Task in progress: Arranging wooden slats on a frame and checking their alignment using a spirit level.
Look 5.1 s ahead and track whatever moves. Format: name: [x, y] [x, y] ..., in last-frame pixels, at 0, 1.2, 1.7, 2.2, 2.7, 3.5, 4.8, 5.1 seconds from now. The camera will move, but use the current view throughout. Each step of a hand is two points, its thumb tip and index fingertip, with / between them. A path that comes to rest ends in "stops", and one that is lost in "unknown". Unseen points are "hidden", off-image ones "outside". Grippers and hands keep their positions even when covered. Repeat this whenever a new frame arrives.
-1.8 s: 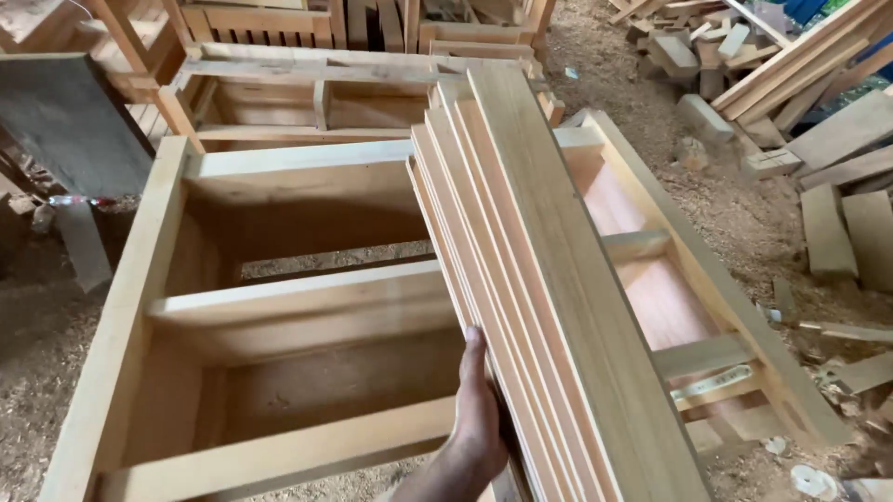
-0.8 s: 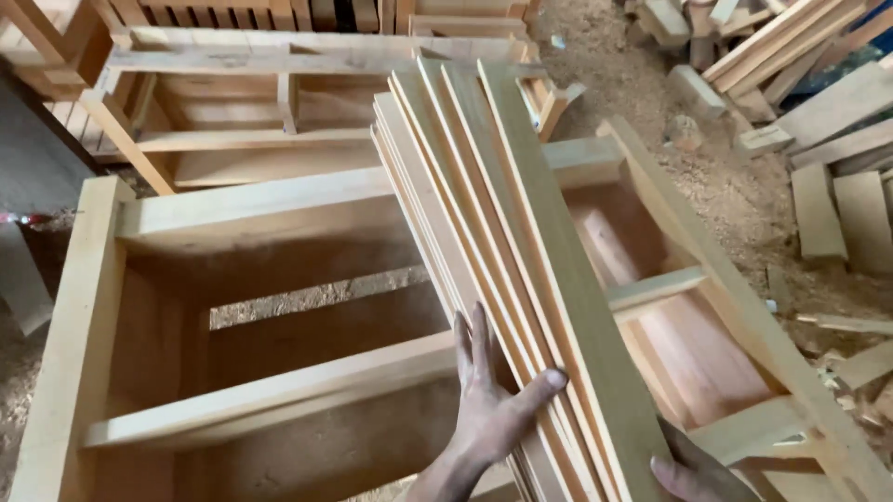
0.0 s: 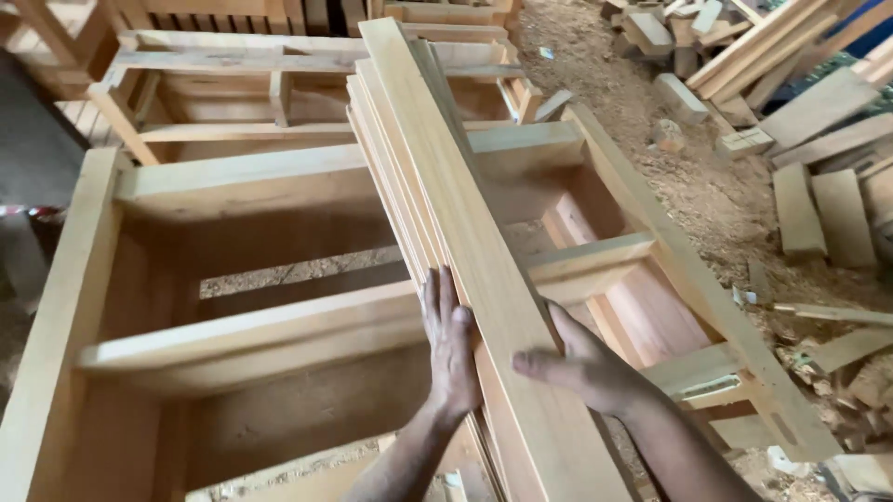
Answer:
stack of wooden slats: [467, 258] [480, 316] [506, 320] [502, 313] [487, 308] [483, 330] [475, 313] [474, 323]
yellowish wooden slat: hidden [501, 272] [603, 306] [596, 301] [620, 273] [652, 292] stops
wooden slat with dark knot: hidden hidden [500, 310] [500, 310] [500, 310] [578, 327] [623, 304] [623, 304]
pale wooden slat: hidden hidden hidden hidden hidden [492, 323] [492, 317] [541, 306]
left hand: [460, 311]/[440, 269] [501, 360]/[458, 313] [513, 379]/[463, 323] [506, 370]/[463, 314] [499, 367]/[448, 316] [500, 363]/[454, 316] [503, 364]/[453, 321] [489, 366]/[455, 321]
right hand: [518, 355]/[524, 299] [557, 445]/[569, 320] [616, 393]/[629, 322] [625, 398]/[646, 363] [637, 354]/[666, 332] [639, 481]/[629, 381] outside/[578, 392] [611, 499]/[618, 387]

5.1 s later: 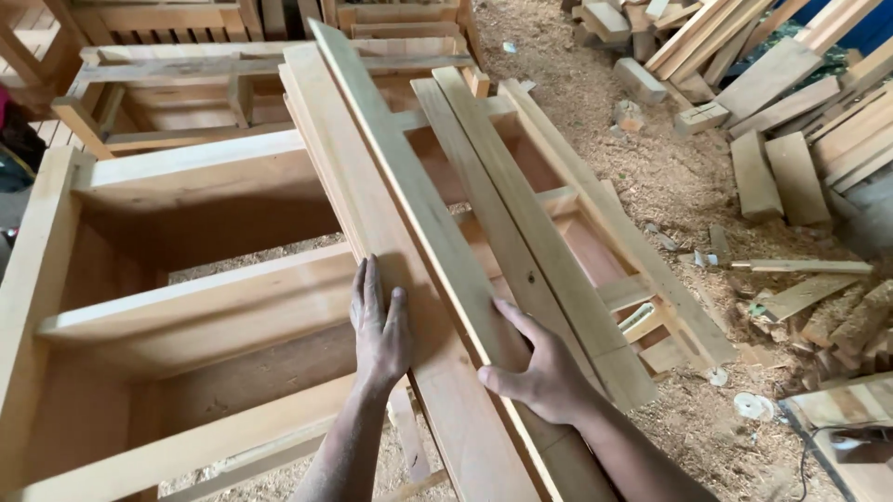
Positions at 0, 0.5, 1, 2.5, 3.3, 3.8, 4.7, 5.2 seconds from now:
pale wooden slat: [435, 237] [456, 257] [457, 248] [472, 233] stops
left hand: [397, 292]/[369, 259] [402, 294]/[372, 259] [403, 292]/[375, 256] [417, 311]/[375, 273] [373, 299]/[378, 292] [374, 280]/[401, 295] [362, 293]/[366, 291] [344, 283]/[363, 286]
right hand: [483, 377]/[504, 301] [484, 358]/[500, 307] [478, 339]/[492, 308] [480, 347]/[489, 301] [473, 331]/[481, 306] [498, 321]/[490, 308] [458, 364]/[476, 334] [453, 346]/[440, 324]

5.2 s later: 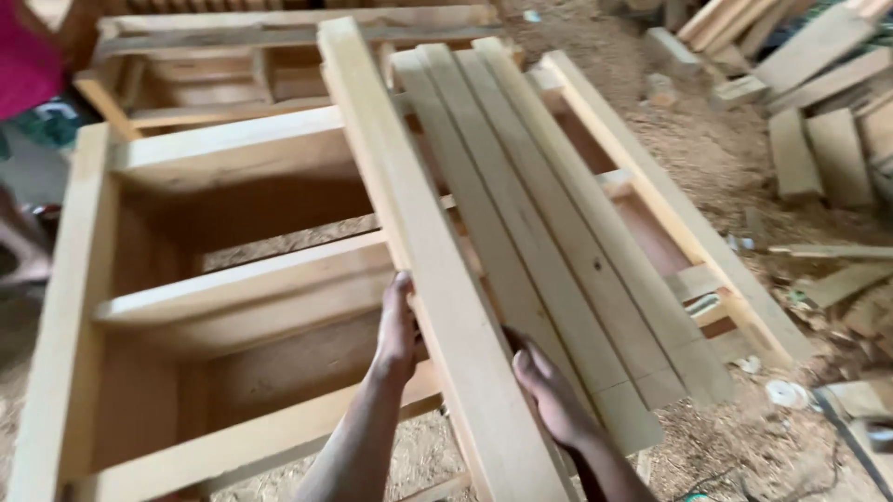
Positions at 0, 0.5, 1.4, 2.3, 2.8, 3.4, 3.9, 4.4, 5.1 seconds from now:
stack of wooden slats: [426, 251] [422, 246] [154, 259] outside outside outside [57, 309] [91, 293] [87, 307]
yellowish wooden slat: hidden hidden hidden hidden outside [273, 331] [362, 274] [428, 271] [433, 285]
pale wooden slat: hidden hidden hidden hidden hidden outside [40, 299] [71, 284] [300, 303]
left hand: [402, 282]/[416, 283] [405, 287]/[412, 282] [215, 318]/[179, 289] [34, 352]/[40, 317] outside/[34, 360] [95, 439]/[57, 381] [115, 434]/[72, 383] [123, 410]/[38, 381] [332, 342]/[302, 315]
right hand: [520, 355]/[500, 328] [483, 283]/[469, 280] [238, 291]/[235, 279] [79, 322]/[118, 287] outside/[108, 327] [324, 417]/[360, 332] [391, 330]/[405, 295] [407, 337]/[429, 305] [416, 434]/[427, 409]

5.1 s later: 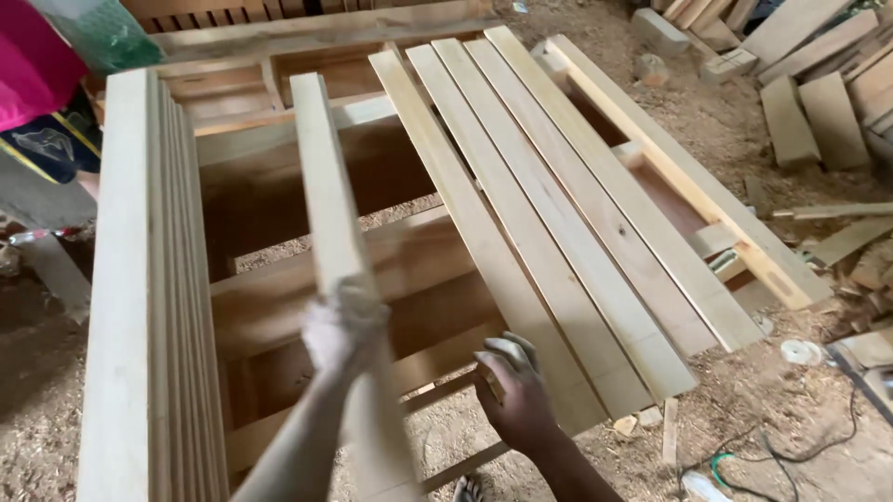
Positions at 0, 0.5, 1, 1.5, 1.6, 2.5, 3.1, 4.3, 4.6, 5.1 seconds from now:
stack of wooden slats: [151, 286] [151, 286] [152, 279] [170, 281] [170, 281] [170, 281] [163, 287] [164, 289] stops
pale wooden slat: [342, 272] [414, 256] [436, 244] [458, 239] stops
pale wooden slat: [120, 279] [120, 279] [131, 274] [271, 257] [309, 257] [390, 259] [415, 253] stops
pale wooden slat: hidden hidden hidden [150, 275] [150, 275] [150, 275] [140, 282] [323, 273] [376, 262] [379, 266]
left hand: [373, 309]/[340, 288] [267, 327]/[211, 296] [193, 370]/[118, 344] [315, 309]/[281, 287] [346, 301]/[316, 278] [154, 373]/[123, 350] [212, 405]/[146, 372] [369, 328]/[298, 306] [406, 318]/[353, 289] [224, 378]/[121, 354]
right hand: [473, 376]/[479, 354] [401, 340]/[403, 299] [441, 298]/[429, 274] [424, 323]/[423, 301] [438, 330]/[436, 309] [402, 330]/[394, 304] [420, 320]/[421, 297] [414, 310]/[427, 295] stops

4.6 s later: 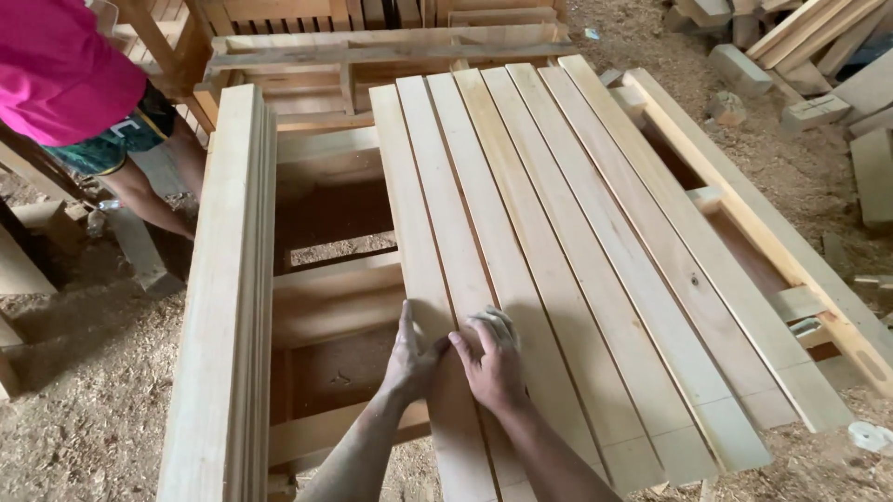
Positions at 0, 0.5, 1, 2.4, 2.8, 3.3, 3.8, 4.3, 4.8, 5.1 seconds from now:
pale wooden slat: [209, 276] [215, 280] [242, 279] [383, 292] stops
yellowish wooden slat: hidden hidden hidden [222, 282] [266, 295] [327, 299] [342, 299] stops
pale wooden slat: hidden hidden hidden hidden hidden [224, 287] [224, 287] [229, 287] [286, 294] [298, 298]
left hand: [443, 338]/[395, 301] [264, 369]/[179, 332] [286, 369]/[204, 354] [254, 365]/[180, 357] [295, 343]/[246, 347] [343, 351]/[298, 330] [297, 351]/[250, 320] [261, 372]/[204, 375] [317, 362]/[248, 340] [313, 350]/[269, 341]

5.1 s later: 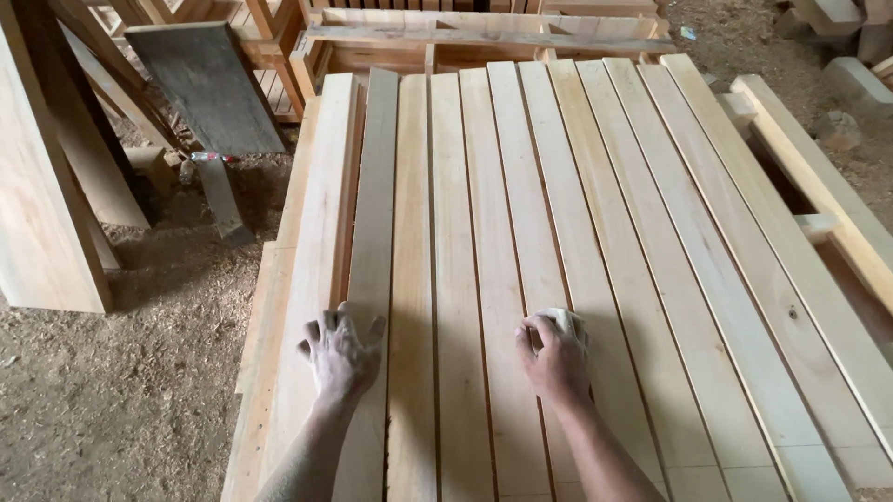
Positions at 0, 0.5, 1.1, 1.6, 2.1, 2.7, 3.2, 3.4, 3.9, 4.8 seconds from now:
pale wooden slat: [368, 272] [369, 205] stops
pale wooden slat: [313, 251] [311, 263] [316, 256] [326, 263] [320, 260] [306, 223] [307, 211] [319, 209] [324, 211] [317, 228]
left hand: [380, 323]/[339, 308] [340, 346]/[277, 322] [345, 343]/[286, 320] [345, 351]/[280, 315] [334, 347]/[281, 327] [319, 368]/[259, 348] [322, 369]/[260, 341] [329, 366]/[269, 334] [333, 351]/[278, 326] [337, 344]/[297, 300]
right hand: [519, 330]/[526, 323] [519, 332]/[527, 324] [517, 332]/[525, 325] [523, 338]/[528, 331] [438, 317]/[442, 298] [341, 285]/[345, 266] [334, 283]/[344, 263] [337, 283]/[348, 263] [346, 274]/[351, 260] [373, 244]/[380, 221]

